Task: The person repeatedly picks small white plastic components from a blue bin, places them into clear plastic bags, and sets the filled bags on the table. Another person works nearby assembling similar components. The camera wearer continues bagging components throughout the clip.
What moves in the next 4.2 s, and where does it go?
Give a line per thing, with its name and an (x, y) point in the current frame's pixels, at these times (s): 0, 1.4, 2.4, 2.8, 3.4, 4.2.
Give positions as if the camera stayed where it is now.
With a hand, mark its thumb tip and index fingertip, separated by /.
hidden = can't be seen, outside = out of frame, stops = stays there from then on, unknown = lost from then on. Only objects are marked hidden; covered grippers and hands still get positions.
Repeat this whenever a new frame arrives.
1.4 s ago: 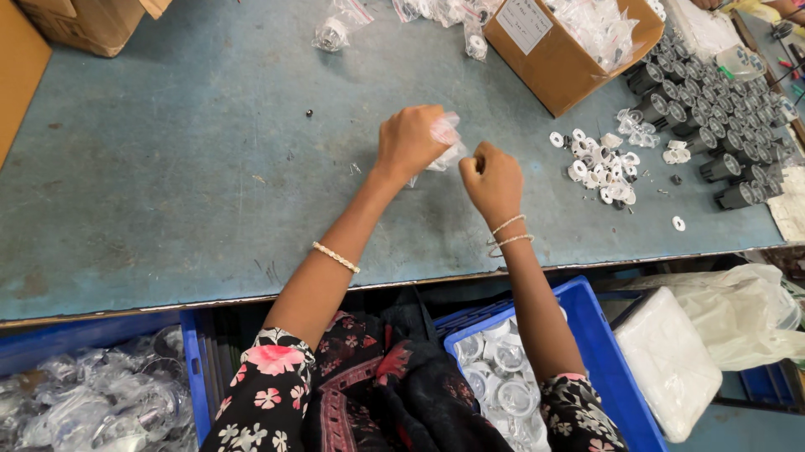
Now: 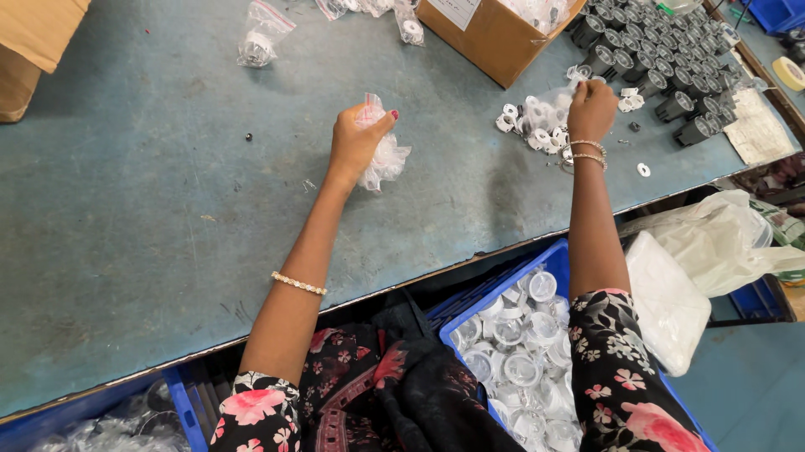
bunch of empty clear plastic bags: (380, 144) (255, 116) (367, 164) (373, 159) (366, 148) (368, 147)
small zip bag of white parts: (260, 38) (295, 68) (379, 167) (388, 159) (394, 143) (548, 112)
left hand: (395, 114)/(382, 129) (241, 83)/(241, 65) (388, 150)/(388, 152) (385, 134)/(377, 140) (385, 122)/(381, 124) (380, 116)/(376, 121)
right hand: (578, 84)/(578, 90) (308, 45)/(305, 40) (392, 137)/(393, 152) (397, 138)/(401, 150) (425, 140)/(391, 146) (586, 97)/(575, 107)

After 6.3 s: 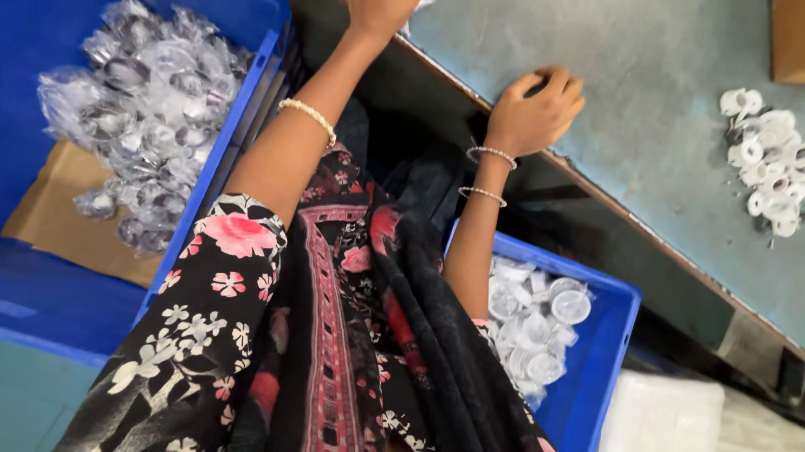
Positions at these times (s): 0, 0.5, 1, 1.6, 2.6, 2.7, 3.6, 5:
heap of filled zip bags: outside outside outside outside outside outside outside (684, 9)
right hand: (537, 80)/(542, 79) (448, 271)/(433, 264) (604, 242)/(576, 235) outside (735, 373)/(704, 354) (703, 358)/(674, 342) outside (711, 34)/(726, 14)

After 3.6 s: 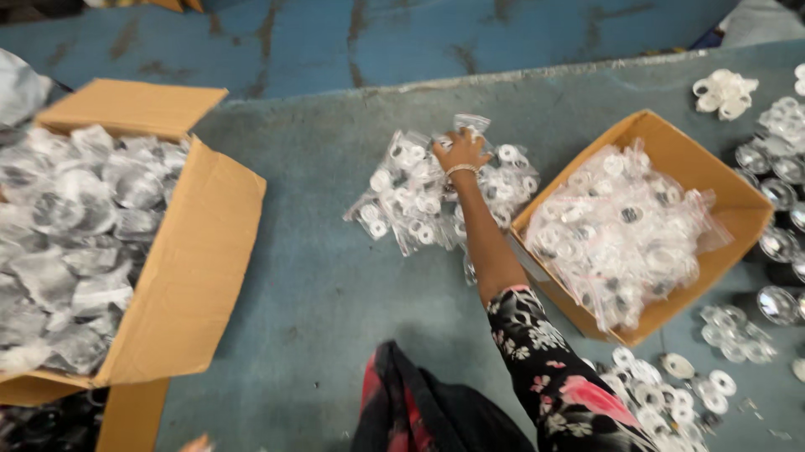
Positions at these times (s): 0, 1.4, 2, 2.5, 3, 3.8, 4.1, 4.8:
bunch of empty clear plastic bags: hidden (246, 440) (323, 427) (470, 430) (495, 434) (463, 441) (465, 442) outside
heap of filled zip bags: (440, 191) (385, 328) (422, 338) stops
small zip bag of white parts: hidden (493, 293) (504, 342) (487, 437) outside outside outside outside
left hand: (210, 387)/(208, 353) (232, 399)/(231, 412) (336, 397)/(339, 390) (499, 424)/(495, 414) (519, 425)/(525, 420) (490, 434)/(489, 426) (489, 433)/(485, 430) (493, 445)/(485, 437)
right hand: (433, 147)/(446, 135) (442, 278)/(441, 263) (504, 340)/(499, 338) (510, 429)/(510, 422) (521, 444)/(522, 430) (524, 450)/(529, 440) (500, 437)/(500, 433) (499, 442)/(501, 442)

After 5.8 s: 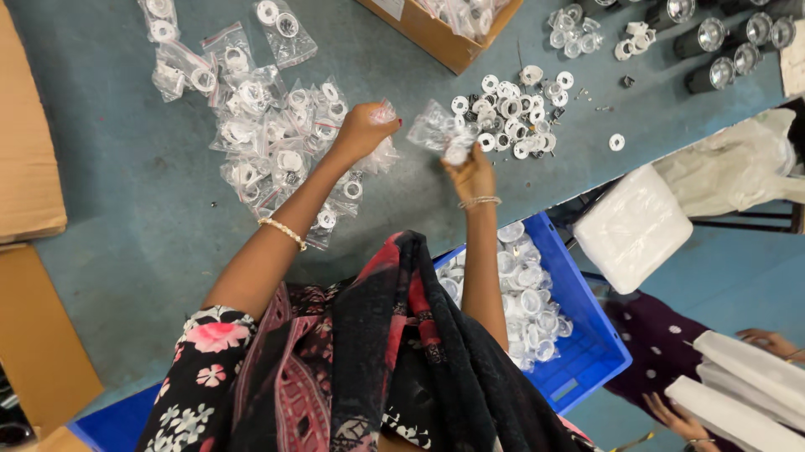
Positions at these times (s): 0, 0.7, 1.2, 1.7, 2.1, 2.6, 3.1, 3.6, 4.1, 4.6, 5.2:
bunch of empty clear plastic bags: (380, 141) (376, 137) (365, 143) (332, 143) (348, 174) (357, 180) (356, 171) (351, 188) (358, 159) (383, 152) (372, 163)
small zip bag of white parts: (443, 132) (471, 105) (487, 98) hidden hidden hidden hidden hidden hidden hidden hidden
small zip bag of white parts: hidden hidden hidden (373, 148) (364, 150) (364, 160) (363, 159) (362, 168) (369, 152) (479, 135) (495, 123)
left hand: (398, 123)/(387, 125) (389, 118)/(382, 124) (378, 123)/(378, 124) (340, 133)/(341, 120) (354, 165)/(352, 151) (370, 165)/(355, 159) (362, 161)/(351, 156) (360, 166)/(363, 164) (372, 154)/(354, 141) (399, 136)/(393, 135) (382, 149)/(378, 147)
right hand: (479, 142)/(466, 139) (497, 94)/(495, 100) (518, 100)/(514, 89) (394, 138)/(393, 127) (382, 139)/(381, 139) (377, 146)/(379, 152) (378, 140)/(374, 150) (371, 151)/(374, 164) (399, 158)/(387, 161) (513, 148)/(497, 143) (529, 121)/(540, 118)

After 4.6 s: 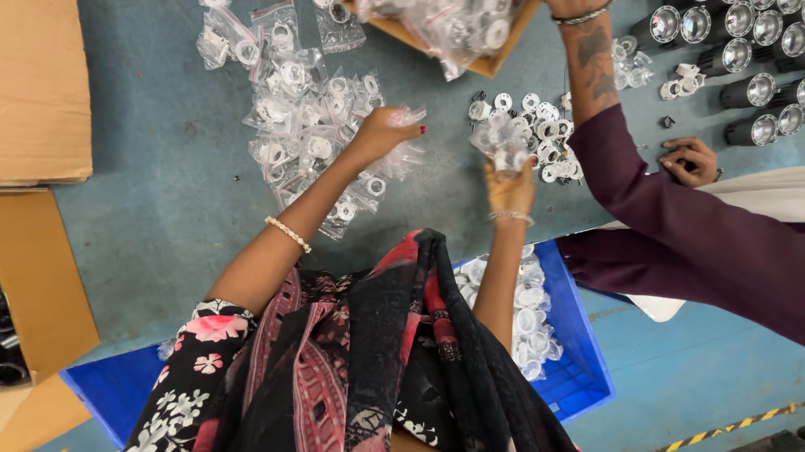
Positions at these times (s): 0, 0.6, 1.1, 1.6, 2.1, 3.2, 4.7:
bunch of empty clear plastic bags: (401, 143) (387, 151) (384, 164) (378, 174) (371, 166) (368, 160) (382, 196)
small zip bag of white parts: (501, 141) (518, 130) (520, 121) (521, 109) (519, 112) (519, 145) hidden
left hand: (421, 131)/(414, 126) (400, 139)/(395, 134) (394, 141)/(391, 125) (389, 145)/(387, 124) (388, 144)/(385, 139) (380, 137)/(378, 131) (399, 161)/(402, 160)
right hand: (532, 160)/(516, 152) (552, 135)/(563, 133) (558, 130)/(573, 127) (540, 114)/(565, 98) (319, 54)/(283, 54) (420, 29)/(398, 27) (425, 158)/(425, 160)

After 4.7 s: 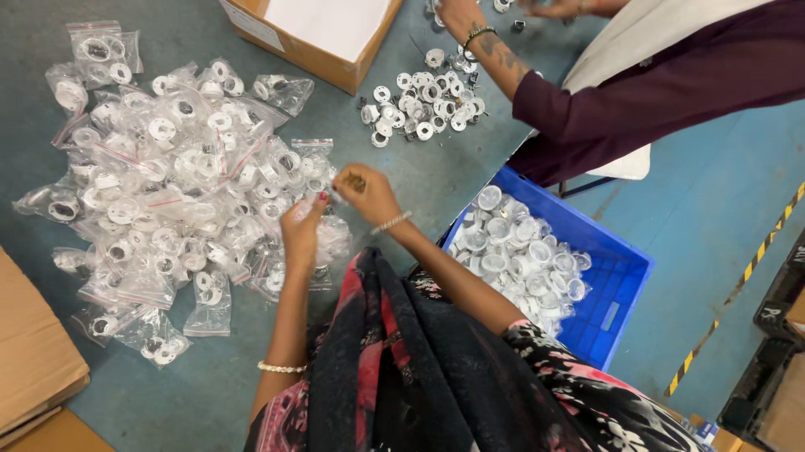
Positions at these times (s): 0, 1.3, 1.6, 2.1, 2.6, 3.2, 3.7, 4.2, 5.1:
bunch of empty clear plastic bags: (324, 232) (327, 271) (331, 272) (332, 271) (315, 255) (346, 256) (281, 281) (280, 293) (313, 261)
small zip bag of white parts: hidden (341, 256) (333, 251) (344, 255) (334, 241) (368, 242) (416, 164) (417, 143) (325, 243)
left hand: (318, 199)/(323, 198) (337, 244)/(341, 241) (339, 242)/(342, 238) (342, 244)/(342, 242) (330, 250)/(314, 240) (362, 242)/(355, 239) (294, 255)/(291, 257) (286, 268)/(286, 268) (304, 239)/(305, 231)
right hand: (336, 184)/(337, 186) (348, 247)/(347, 251) (346, 255)/(344, 256) (352, 243)/(355, 251) (355, 235)/(357, 243) (371, 213)/(350, 217) (442, 167)/(430, 166) (435, 131)/(433, 137) (339, 218)/(332, 219)

